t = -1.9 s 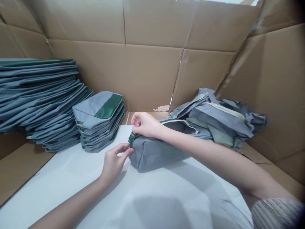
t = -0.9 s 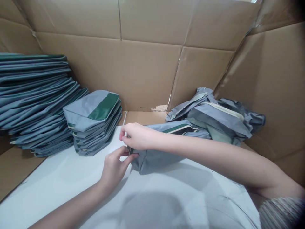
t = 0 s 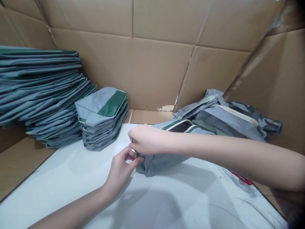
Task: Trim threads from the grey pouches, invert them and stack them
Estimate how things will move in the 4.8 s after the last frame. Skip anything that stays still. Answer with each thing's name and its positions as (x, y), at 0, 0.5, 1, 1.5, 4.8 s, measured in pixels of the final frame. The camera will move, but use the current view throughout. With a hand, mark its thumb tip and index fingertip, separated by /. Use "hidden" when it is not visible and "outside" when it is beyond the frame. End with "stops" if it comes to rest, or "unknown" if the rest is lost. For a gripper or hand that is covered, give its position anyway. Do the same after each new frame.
grey pouch with dark green panel: (164, 156) (153, 145) (158, 144) (158, 143) (158, 158)
left hand: (141, 157)/(134, 160) (135, 161)/(127, 166) (127, 155)/(119, 155) (124, 143)/(126, 132) (118, 155)/(121, 144)
right hand: (134, 145)/(138, 147) (157, 122)/(162, 124) (183, 120)/(187, 122) (182, 129)/(183, 130) (206, 175)/(194, 150)

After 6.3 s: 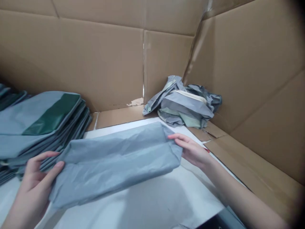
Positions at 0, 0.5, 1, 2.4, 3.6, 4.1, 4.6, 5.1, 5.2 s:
grey pouch with dark green panel: (117, 163) (131, 158) (130, 160) (129, 159) (133, 164) (130, 153) (124, 156) (130, 151) (133, 148)
left hand: (68, 161)/(58, 152) (76, 169)/(83, 155) (81, 184)/(90, 162) (120, 176)/(123, 171) (101, 197)/(109, 187) (96, 181)/(93, 176) (87, 184)/(86, 176) (68, 173)/(74, 165) (75, 172)/(70, 165)
right hand: (174, 140)/(169, 138) (169, 142)/(163, 134) (166, 149)/(162, 139) (135, 171)/(140, 167) (153, 169)/(150, 170) (153, 158)/(151, 158) (154, 159)/(160, 158) (162, 149)/(162, 150) (162, 145)/(160, 147)

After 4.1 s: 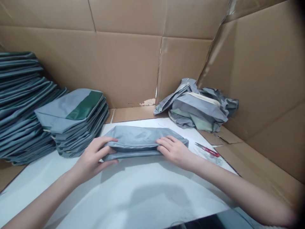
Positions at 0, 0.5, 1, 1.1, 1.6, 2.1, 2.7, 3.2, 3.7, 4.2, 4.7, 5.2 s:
grey pouch with dark green panel: (142, 142) (137, 143) (142, 140) (145, 138) (147, 143) (144, 157) (136, 164) (137, 165) (137, 149) (138, 146) (141, 149) (141, 148)
left hand: (115, 159)/(113, 154) (109, 159)/(108, 154) (96, 148)/(101, 144) (101, 148)/(98, 143) (114, 135)/(105, 120) (100, 147)/(102, 141) (102, 163)/(104, 155) unknown
right hand: (162, 149)/(160, 149) (163, 148)/(168, 149) (171, 142)/(171, 143) (171, 139)/(169, 140) (168, 137)/(170, 140) (166, 132)/(173, 136) (170, 147)/(172, 147) (161, 142)/(162, 142) (175, 123)/(179, 123) (173, 136)/(172, 134) (171, 140)/(171, 140) (169, 146)/(166, 138)

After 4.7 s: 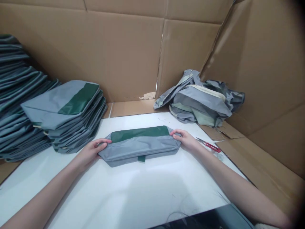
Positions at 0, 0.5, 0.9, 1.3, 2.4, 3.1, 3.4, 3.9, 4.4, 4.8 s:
grey pouch with dark green panel: (141, 145) (140, 144) (141, 140) (138, 136) (142, 143) (138, 148) (139, 148) (139, 145) (138, 156) (140, 156)
left hand: (109, 143)/(111, 142) (111, 150)/(112, 140) (121, 153)/(134, 144) (118, 152)/(136, 147) (119, 158)/(135, 156) (120, 157)/(122, 141) (116, 167)/(124, 150) (114, 165)/(127, 161) (128, 163)/(134, 148) (122, 162)/(120, 141)
right hand: (171, 135)/(171, 135) (169, 142)/(166, 133) (142, 164)/(136, 160) (157, 159)/(154, 154) (158, 158)/(149, 154) (143, 163)/(146, 136) (150, 167)/(145, 143) (157, 155)/(149, 148) (142, 167)/(140, 141) (155, 153)/(157, 132)

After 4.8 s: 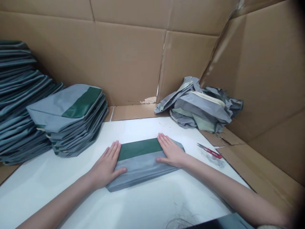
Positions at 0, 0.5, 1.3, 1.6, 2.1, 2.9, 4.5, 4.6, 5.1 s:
grey pouch with dark green panel: (142, 162) (146, 164) (96, 105) (14, 99) (44, 103) (58, 112) (72, 102) stops
inside-out grey pouch with pale green panel: (201, 109) (201, 109) (201, 109) (201, 109) (201, 109) (201, 109) (183, 106) (164, 109) (145, 142)
left hand: (124, 168)/(122, 145) (113, 156)/(108, 150) unknown
right hand: (157, 159)/(158, 138) (169, 142)/(171, 138) (150, 99)/(145, 105) (78, 105)/(69, 113) (75, 97)/(84, 92) (63, 104)/(70, 95) (212, 97)/(205, 94) (194, 106)/(183, 104) (154, 154)/(155, 142)

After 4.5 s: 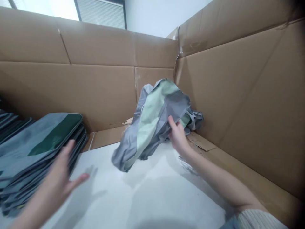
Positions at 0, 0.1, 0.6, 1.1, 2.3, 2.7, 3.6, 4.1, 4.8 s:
inside-out grey pouch with pale green panel: (152, 126) (135, 132) (122, 167) (117, 157) (109, 153) (115, 145) (118, 152) (122, 158) (126, 159)
left hand: (95, 174)/(88, 147) (100, 170)/(98, 151) (112, 199)/(114, 188) (108, 181)/(103, 191) (101, 183)/(98, 180) (106, 169)/(106, 162) (104, 182)/(100, 185) (126, 185)/(117, 187) (102, 186)/(104, 183)
right hand: (170, 116)/(167, 113) (160, 125)/(153, 123) (130, 180)/(134, 166) (135, 166)/(133, 174) (115, 173)/(116, 169) (123, 160)/(128, 159) (139, 163)/(141, 166) (137, 170)/(139, 172) (140, 165)/(145, 168)

